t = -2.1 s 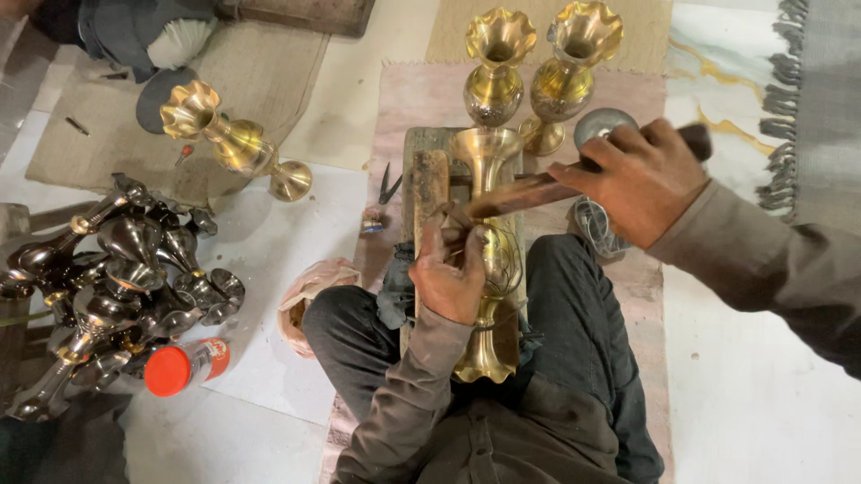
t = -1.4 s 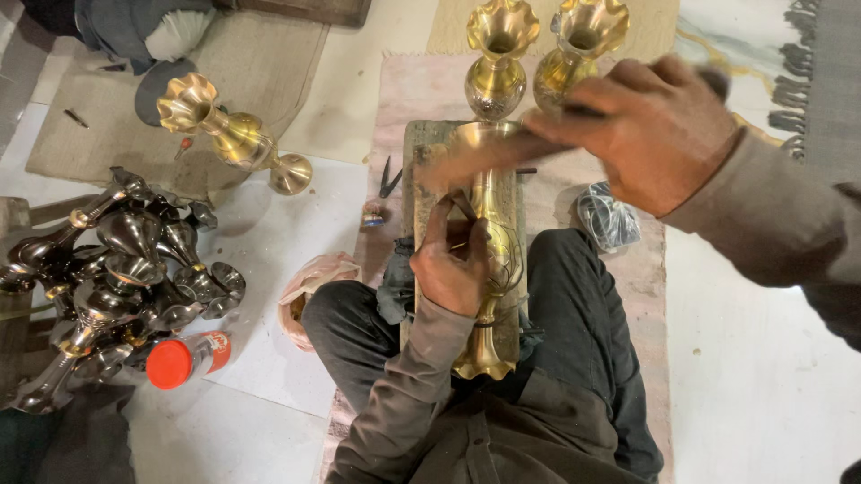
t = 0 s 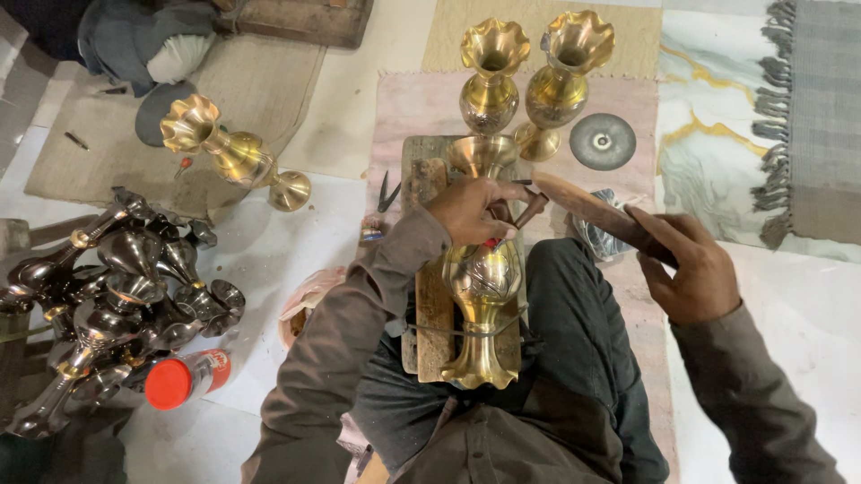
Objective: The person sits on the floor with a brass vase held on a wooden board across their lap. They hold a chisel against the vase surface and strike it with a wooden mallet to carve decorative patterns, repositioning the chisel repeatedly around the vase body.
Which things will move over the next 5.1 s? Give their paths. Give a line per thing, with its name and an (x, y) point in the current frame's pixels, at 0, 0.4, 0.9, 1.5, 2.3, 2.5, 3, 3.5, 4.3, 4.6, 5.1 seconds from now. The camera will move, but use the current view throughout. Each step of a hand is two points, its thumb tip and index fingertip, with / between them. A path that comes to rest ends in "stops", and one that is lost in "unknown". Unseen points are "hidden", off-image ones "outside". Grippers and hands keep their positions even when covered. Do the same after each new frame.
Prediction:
wooden mallet stick: (612, 222) (607, 256) (599, 274) (638, 189) (597, 202) (597, 202) (549, 145) (549, 144) (592, 172) (568, 178) (540, 157)
small chisel with red band: (521, 221) (530, 233) (529, 229) (521, 216) (466, 213) (471, 230) (458, 223) (460, 221) (457, 228) stops
left hand: (513, 237)/(535, 197) (516, 245)/(544, 223) (517, 241)/(551, 214) (520, 232)/(542, 192) (479, 219)/(450, 183) (473, 233)/(447, 206) (473, 237)/(446, 209) (475, 233)/(449, 205) (467, 233)/(437, 204) (468, 240)/(443, 217) (471, 241)/(442, 217)
right hand: (644, 258)/(634, 210) (628, 301)/(631, 257) (618, 310)/(610, 266) (638, 245)/(659, 192) (643, 224)/(596, 186) (632, 221)/(581, 189) (585, 178)/(526, 126) (593, 159)/(520, 130) (615, 185)/(565, 162) (603, 208)/(543, 164) (567, 169)/(496, 153)

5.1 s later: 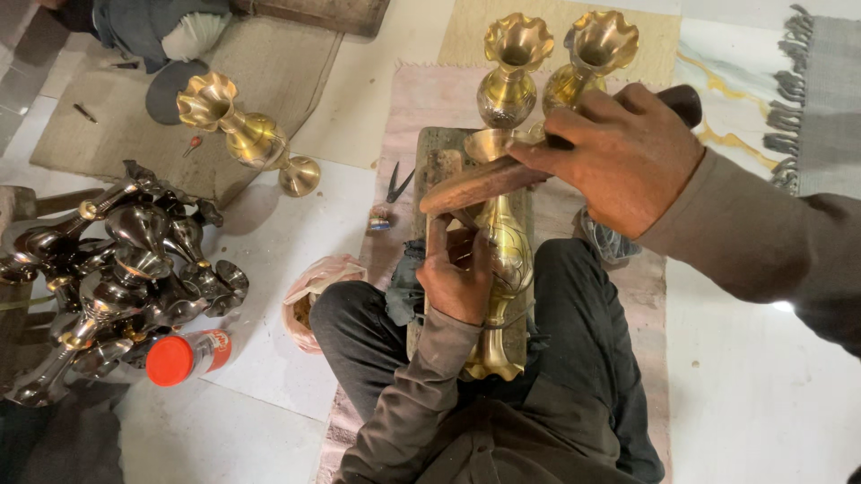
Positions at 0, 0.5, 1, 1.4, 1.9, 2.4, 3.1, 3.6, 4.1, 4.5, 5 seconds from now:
wooden mallet stick: (558, 153) (574, 136) (576, 142) (596, 147) (606, 206) (588, 154) (646, 167) (648, 253) (619, 273) (597, 280) (637, 249)
small chisel with red band: (467, 221) (470, 213) (480, 209) (486, 209) (492, 212) (495, 209) (521, 211) (539, 225) (543, 238) (538, 231) (538, 226)
left hand: (482, 234)/(455, 209) (485, 229)/(460, 197) (490, 228)/(476, 195) (490, 225)/(479, 190) (499, 229)/(481, 185) (499, 228)/(485, 188) (518, 226)/(522, 174) (526, 240)/(560, 206) (529, 249)/(560, 229) (526, 244)/(556, 217) (522, 241)/(550, 212)
right hand: (583, 167)/(515, 146) (600, 154)/(531, 128) (612, 175)/(555, 127) (645, 174)/(592, 131) (635, 234)/(586, 188) (632, 183)/(599, 130) (660, 219)/(670, 157) (642, 281)/(660, 240) (634, 317)/(642, 271) (620, 321)/(613, 272) (653, 287)/(661, 238)

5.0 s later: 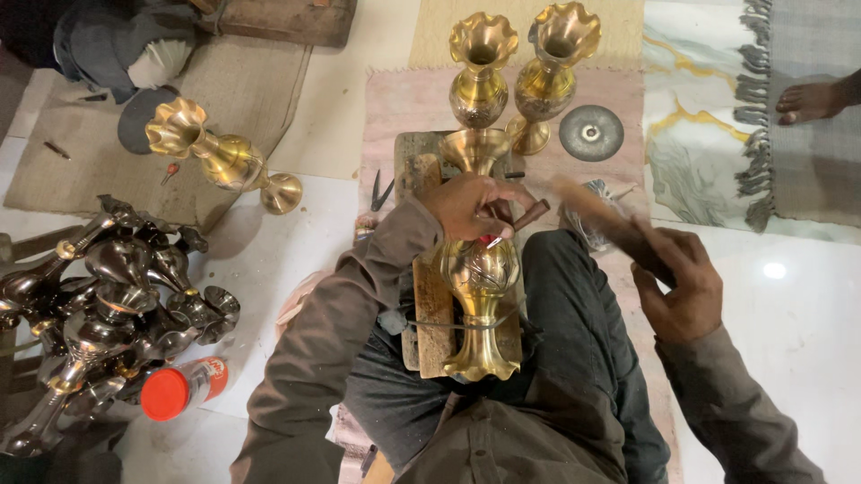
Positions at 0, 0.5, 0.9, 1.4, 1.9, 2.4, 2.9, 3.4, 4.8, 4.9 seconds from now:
wooden mallet stick: (622, 234) (606, 143) (586, 170) (593, 194) (580, 154) (631, 181) (609, 206) (592, 172) (580, 161) (583, 166)
small chisel with red band: (522, 221) (494, 211) (481, 206) (478, 210) (490, 209) (510, 212) (513, 214) (491, 210) (482, 216) (483, 215)
left hand: (508, 238)/(533, 206) (493, 226)/(496, 199) (485, 222)/(475, 191) (483, 227)/(465, 186) (492, 223)/(485, 186) (504, 229)/(517, 178) (508, 230)/(524, 191) (494, 225)/(486, 187) (483, 235)/(470, 203) (486, 234)/(472, 204)
right hand: (641, 270)/(643, 222) (622, 192)/(630, 131) (627, 189)/(579, 152) (621, 223)/(574, 180) (623, 180)/(585, 136) (639, 224)/(650, 169) (628, 236)/(619, 198) (639, 193)/(589, 153) (618, 174)/(570, 143) (616, 185)/(568, 149)

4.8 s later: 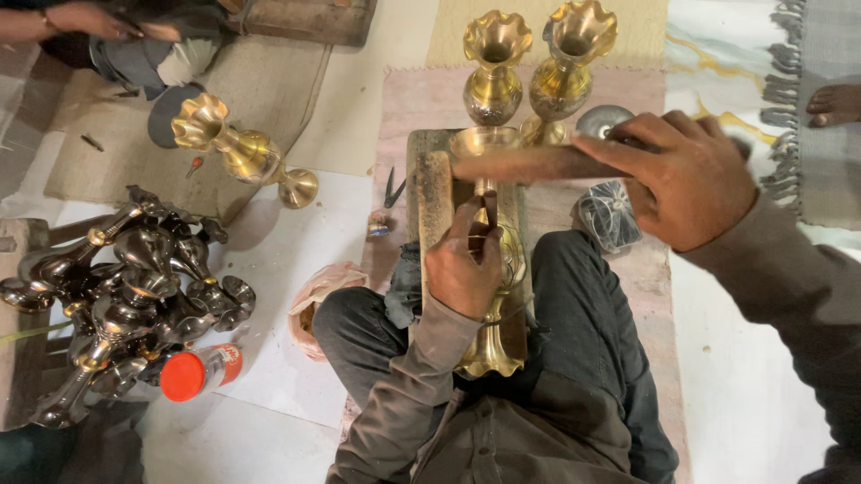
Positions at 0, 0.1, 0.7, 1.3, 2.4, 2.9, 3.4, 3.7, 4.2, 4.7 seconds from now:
wooden mallet stick: (592, 160) (595, 166) (599, 159) (633, 171) (584, 233) (611, 166) (611, 195) (617, 203) (639, 240) (638, 273)
small chisel with red band: (491, 214) (492, 213) (501, 215) (512, 216) (506, 215) (508, 210) (516, 208) (524, 210) (536, 221) (545, 240)
left hand: (492, 233)/(479, 200) (495, 232)/(482, 202) (496, 233)/(490, 195) (508, 235)/(509, 192) (507, 230)/(501, 192) (509, 228)/(505, 184) (513, 228)/(512, 183) (518, 228)/(529, 184) (524, 239)/(546, 201) (530, 252)/(565, 225)
right hand: (630, 175)/(581, 142) (628, 185)/(580, 148) (644, 192)/(609, 131) (667, 215)/(657, 154) (619, 260)/(595, 219) (646, 203)/(620, 144) (652, 226)/(620, 177) (655, 242)/(634, 186) (640, 269)/(655, 226) (623, 315)/(647, 282)

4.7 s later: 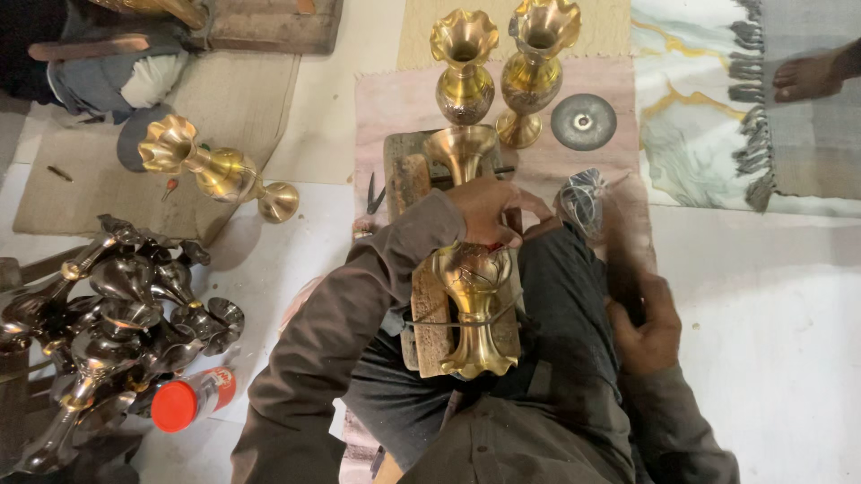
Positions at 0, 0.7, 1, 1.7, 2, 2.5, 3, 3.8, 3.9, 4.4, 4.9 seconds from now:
wooden mallet stick: (624, 258) (564, 275) (555, 251) (528, 235) (540, 248) (564, 245) (569, 233) (600, 213) (621, 203) (625, 241) (605, 257)
small chisel with red band: (530, 234) (470, 181) (428, 187) (434, 191) (439, 196) (485, 217) (493, 212) (508, 215) (511, 215) (520, 226) (523, 234)
left hand: (516, 247)/(549, 216) (471, 197)/(472, 153) (435, 188)/(427, 164) (443, 188)/(435, 169) (444, 195)/(436, 177) (486, 232)/(488, 192) (493, 226)/(501, 179) (499, 232)/(519, 190) (502, 233)/(521, 190) (505, 238)/(540, 205) (509, 248)/(545, 218)
right hand: (613, 301)/(633, 266) (574, 318)/(580, 270) (544, 301)/(554, 270) (500, 271)/(503, 265) (512, 283)/(521, 281) (584, 287)/(578, 233) (602, 264)/(577, 215) (629, 249)/(622, 195) (620, 254)/(630, 197) (619, 284)/(631, 241) (625, 301)/(628, 254)

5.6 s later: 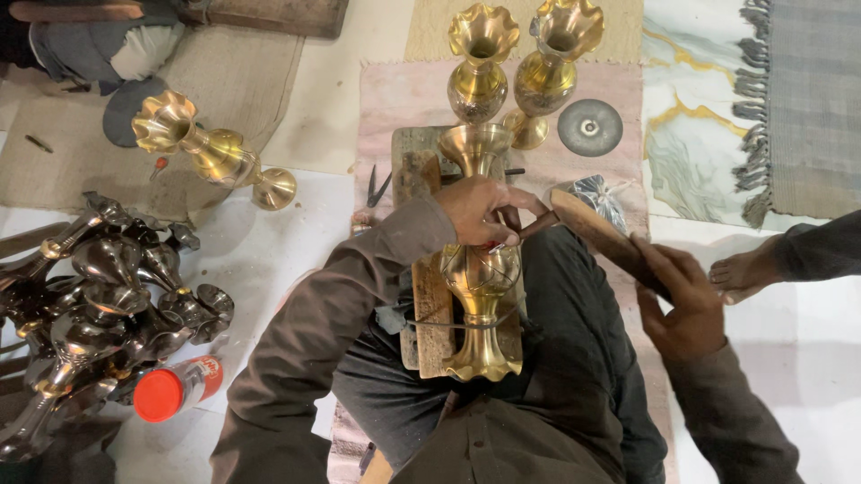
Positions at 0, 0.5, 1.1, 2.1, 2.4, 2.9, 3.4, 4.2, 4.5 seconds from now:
wooden mallet stick: (616, 247) (599, 213) (596, 169) (573, 167) (572, 169) (572, 222) (610, 196) (613, 249) (619, 275)
small chisel with red band: (529, 230) (519, 220) (496, 215) (484, 214) (481, 213) (499, 218) (505, 216) (528, 226) (534, 240)
left hand: (512, 243)/(545, 210) (508, 239)/(527, 199) (495, 228)/(496, 186) (484, 231)/(476, 194) (483, 234)/(473, 199) (499, 236)/(499, 185) (500, 233)/(504, 185) (514, 240)/(544, 204) (515, 254)/(550, 226)
right hand: (640, 288)/(639, 241) (640, 249)/(623, 199) (627, 206)/(609, 149) (624, 177)/(570, 146) (623, 180)/(578, 150) (603, 259)/(582, 204) (629, 240)/(629, 183) (637, 292)/(634, 241) (623, 317)/(639, 270)

